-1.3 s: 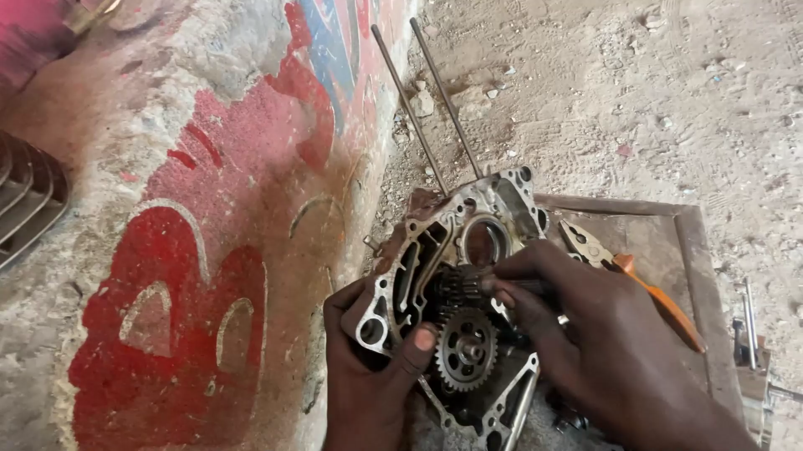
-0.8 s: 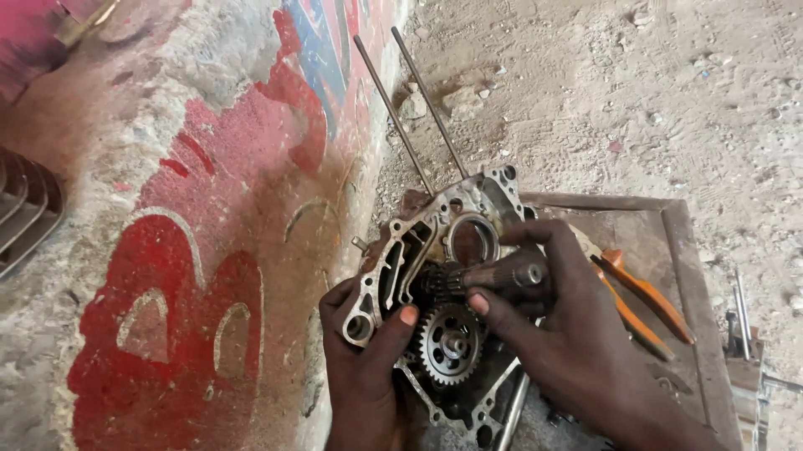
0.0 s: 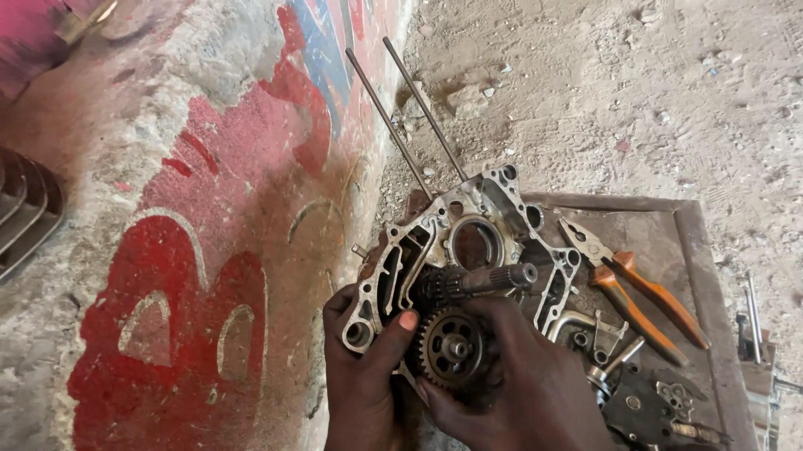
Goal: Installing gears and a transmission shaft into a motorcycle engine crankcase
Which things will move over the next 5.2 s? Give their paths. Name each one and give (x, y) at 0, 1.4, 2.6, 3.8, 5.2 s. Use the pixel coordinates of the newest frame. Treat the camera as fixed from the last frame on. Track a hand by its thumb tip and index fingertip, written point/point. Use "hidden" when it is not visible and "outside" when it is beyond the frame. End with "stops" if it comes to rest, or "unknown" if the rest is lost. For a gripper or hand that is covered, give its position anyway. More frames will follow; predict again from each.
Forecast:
large steel gear with holes: (452, 347) (456, 346) (459, 351) (452, 357) (430, 345)
splined transmission shaft with gears: (477, 281) (481, 280) (485, 282) (478, 291) (460, 283)
left hand: (406, 326)/(365, 288) (413, 323)/(373, 290) (414, 317)/(375, 287) (402, 313)/(368, 288) (376, 300)/(367, 285)
right hand: (432, 394)/(468, 309) (443, 395)/(466, 305) (506, 295)/(511, 280) (501, 307)/(504, 305) (619, 305)/(657, 301)

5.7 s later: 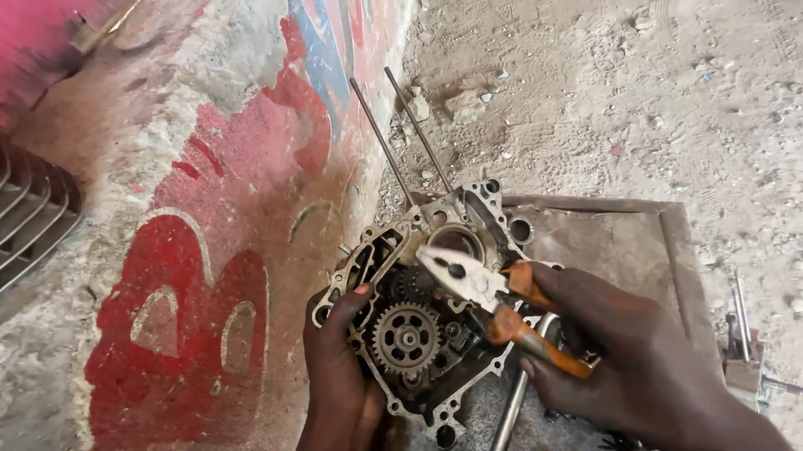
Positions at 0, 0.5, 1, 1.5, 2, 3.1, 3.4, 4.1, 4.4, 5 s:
large steel gear with holes: (406, 337) (403, 336) (398, 330) (404, 333) (403, 329) (404, 327) (407, 326) (429, 337) (431, 339) (438, 343)
splined transmission shaft with gears: (424, 278) (420, 276) (420, 264) (430, 270) (431, 267) (431, 266) (435, 264) (458, 274) (456, 278) (454, 282)
orange-handled pliers: (506, 301) (503, 289) (477, 329) (578, 252) (510, 318) (539, 300) (594, 254) (578, 257) stops
left hand: (357, 296)/(353, 293) (357, 294)/(351, 290) (352, 288)/(358, 285) (359, 286)/(358, 283) (359, 281)/(350, 283) (362, 279)/(350, 283) (365, 281)/(352, 283) (382, 286)/(352, 290) (379, 288)/(351, 291) (389, 289)/(360, 292)
right hand: (550, 370)/(518, 266) (535, 358)/(513, 256) (497, 370)/(492, 296) (578, 304)/(599, 272) (520, 354)/(522, 303) (577, 354)/(565, 282) (604, 296)/(636, 267) (419, 387)/(438, 312) (421, 392)/(439, 313) (489, 307)/(477, 271)

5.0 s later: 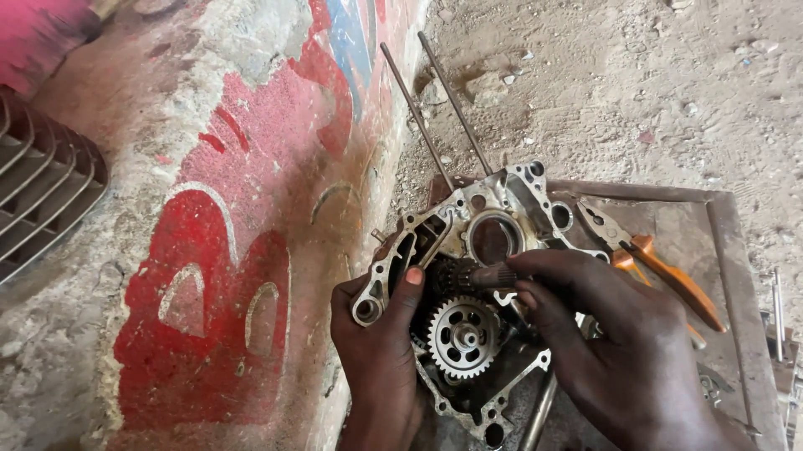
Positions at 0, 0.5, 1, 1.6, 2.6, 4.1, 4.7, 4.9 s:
large steel gear with holes: (463, 337) (453, 335) (457, 334) (442, 327) (442, 326) (465, 336) stops
splined transmission shaft with gears: (489, 276) (478, 280) (481, 284) (464, 278) (459, 276) (479, 284) (486, 287) (478, 284)
left hand: (415, 280)/(382, 282) (402, 279)/(380, 286) (405, 280)/(379, 285) (394, 277)/(379, 284) (394, 280)/(379, 287) (418, 281)/(386, 281) stops
right hand: (527, 303)/(516, 265) (499, 311)/(493, 279) (463, 359)/(490, 305) (449, 374)/(460, 334) (443, 378)/(461, 341) (521, 326)/(493, 282) (507, 310)/(504, 292) (546, 332)/(497, 282)

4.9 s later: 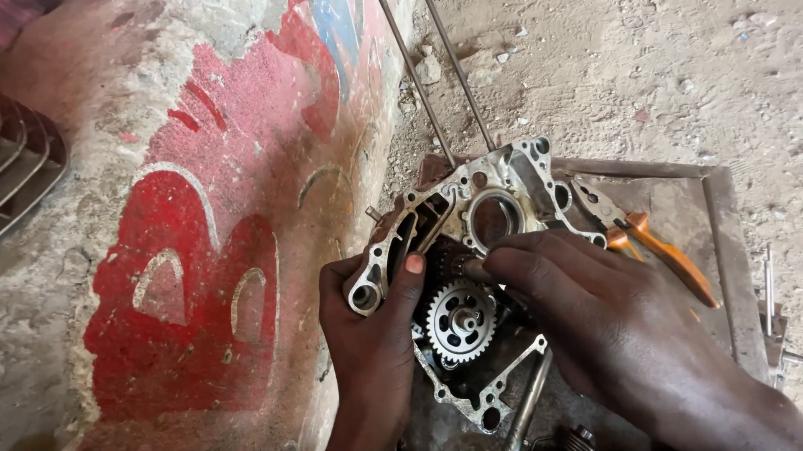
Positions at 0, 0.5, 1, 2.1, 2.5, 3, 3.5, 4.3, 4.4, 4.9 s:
metal engine crankcase half: (469, 276) (470, 277) (470, 278) (470, 274) (467, 272) (466, 272) (450, 270) (438, 269) (438, 270) (426, 289)
large steel gear with holes: (460, 321) (463, 323) (462, 324) (458, 319) (454, 316) (441, 307) (407, 303) (382, 300) (382, 299) (371, 311)
splined transmission shaft with gears: (476, 268) (488, 270) (489, 272) (485, 269) (475, 266) (456, 257) (412, 251) (382, 245) (382, 245) (380, 264)
left hand: (413, 265)/(381, 266) (416, 270)/(378, 267) (417, 269)/(382, 266) (410, 267)/(379, 264) (400, 269)/(376, 265) (389, 260)/(378, 265) (365, 264)/(383, 260) (344, 266)/(363, 262) (344, 267)/(364, 265) (339, 263)/(358, 263)
right hand: (545, 317)/(496, 265) (496, 284)/(520, 270) (490, 285)/(550, 311) (494, 311)/(501, 254) (471, 339)/(467, 316) (516, 289)/(505, 286) (549, 271)/(541, 253) (551, 269)/(555, 223) (549, 267)/(548, 214) (538, 295)/(530, 263)

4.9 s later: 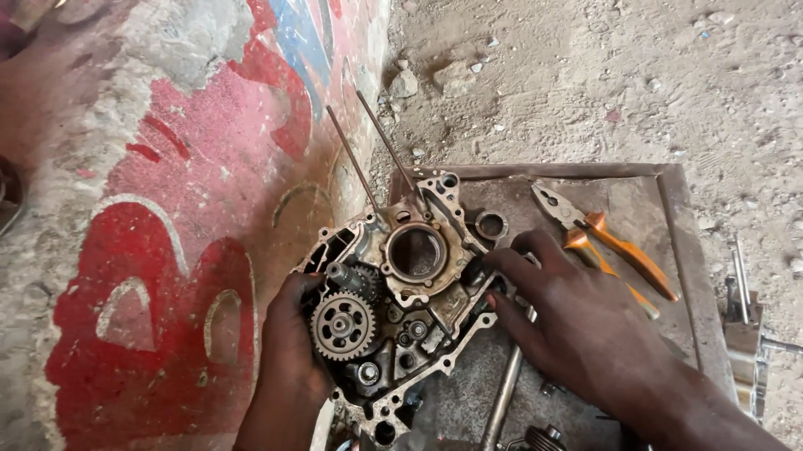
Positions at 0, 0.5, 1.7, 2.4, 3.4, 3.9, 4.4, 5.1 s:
large steel gear with holes: (343, 326) (342, 324) (331, 319) (346, 310) (345, 314) stops
small metal shift fork: hidden hidden (558, 308) (551, 281) (522, 244) (402, 323) (406, 336) (421, 343)
left hand: (308, 280)/(329, 279) (305, 273)/(331, 274) (286, 288)/(326, 276) (317, 310)/(288, 292) (328, 301)/(292, 291) (330, 301)/(294, 287) (328, 302)/(298, 284) (329, 302)/(301, 287)
right hand: (498, 300)/(490, 269) (501, 297)/(496, 277) (574, 263)/(560, 252) (562, 298)/(551, 283) (547, 244)/(541, 224) (423, 348)/(408, 337) (418, 359)/(403, 342) (430, 364)/(419, 350)

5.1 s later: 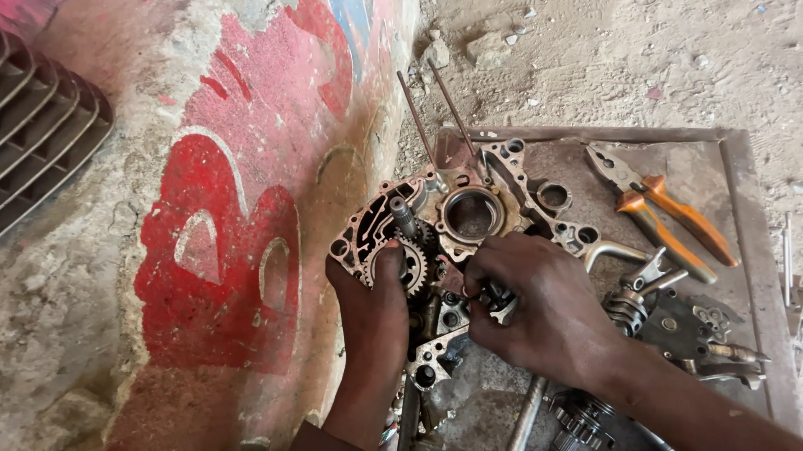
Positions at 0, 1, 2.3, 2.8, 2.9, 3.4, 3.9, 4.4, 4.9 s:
small metal shift fork: (483, 292) (481, 283) (478, 254) (482, 249) (477, 245) (451, 271) (451, 275) (452, 276) (443, 279)
right hand: (488, 314)/(479, 300) (479, 304)/(473, 293) (472, 275)/(482, 263) (492, 243)/(477, 221) (486, 252)/(475, 228) (459, 288)/(462, 282) (455, 301)/(444, 286) (461, 291)/(445, 274) (455, 296)/(441, 273)

